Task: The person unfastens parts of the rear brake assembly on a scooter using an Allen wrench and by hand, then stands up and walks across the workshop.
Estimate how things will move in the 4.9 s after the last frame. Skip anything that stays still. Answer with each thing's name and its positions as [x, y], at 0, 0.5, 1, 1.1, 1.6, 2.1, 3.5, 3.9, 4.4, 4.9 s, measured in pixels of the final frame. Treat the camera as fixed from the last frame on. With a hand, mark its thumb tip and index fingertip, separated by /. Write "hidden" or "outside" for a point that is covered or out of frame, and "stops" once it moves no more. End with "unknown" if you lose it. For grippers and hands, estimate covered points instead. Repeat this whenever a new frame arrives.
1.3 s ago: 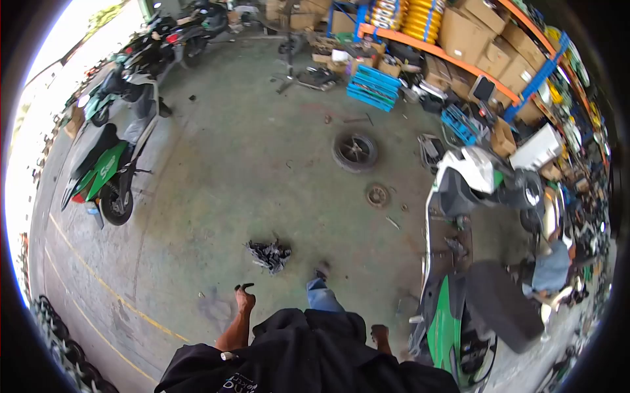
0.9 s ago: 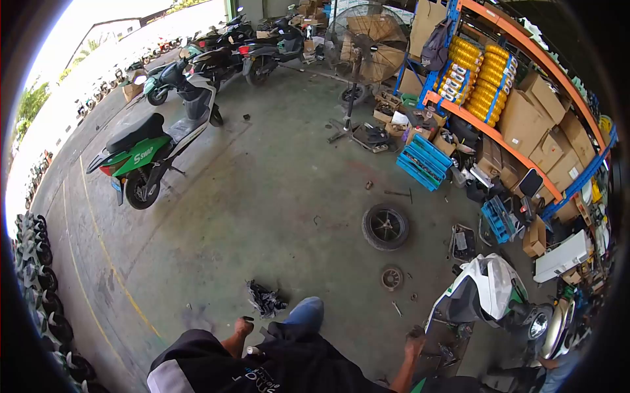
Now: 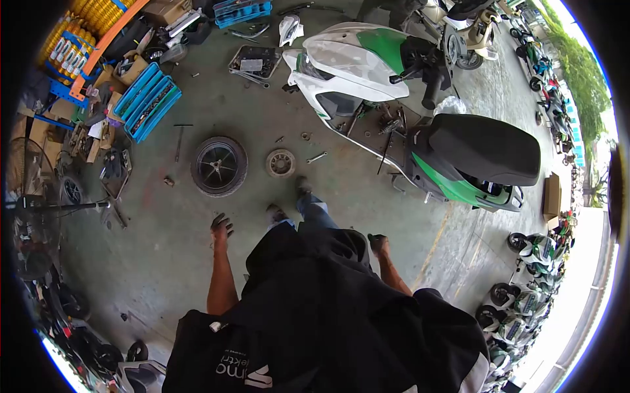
black scooter handlebar: [439, 61] [437, 57] [433, 62] [425, 59] [436, 66] [435, 66] [454, 72] stops
left hand: [225, 223]/[224, 215] [226, 244]/[225, 237] [231, 259]/[231, 253] [232, 258]/[232, 252] [226, 252]/[225, 245] [223, 244]/[222, 237] [231, 236]/[231, 230] [240, 232]/[237, 223] [270, 243]/[265, 234] [264, 272]/[255, 269]
right hand: [369, 235]/[373, 235] [428, 85]/[433, 85] [431, 109]/[434, 120] [425, 94]/[427, 105] [438, 128]/[440, 135] [436, 124]/[440, 130] [375, 247]/[372, 251] [422, 182]/[430, 180] [421, 155]/[431, 154] [375, 175]/[377, 181]

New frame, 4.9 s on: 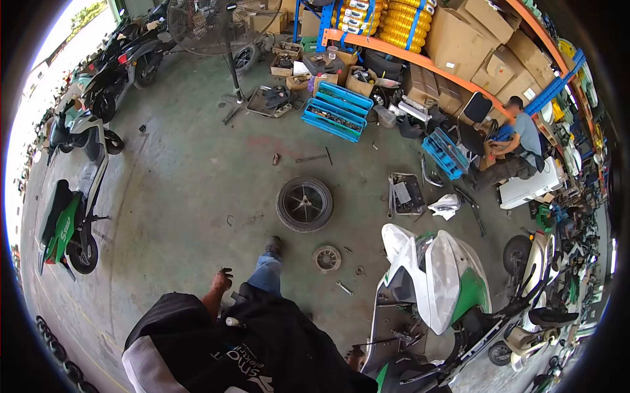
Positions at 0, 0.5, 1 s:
left hand: [233, 280]/[232, 271] [221, 188]/[227, 182] [216, 164]/[218, 162]
right hand: [357, 344]/[352, 348] [321, 230]/[319, 232] [314, 175]/[316, 177]

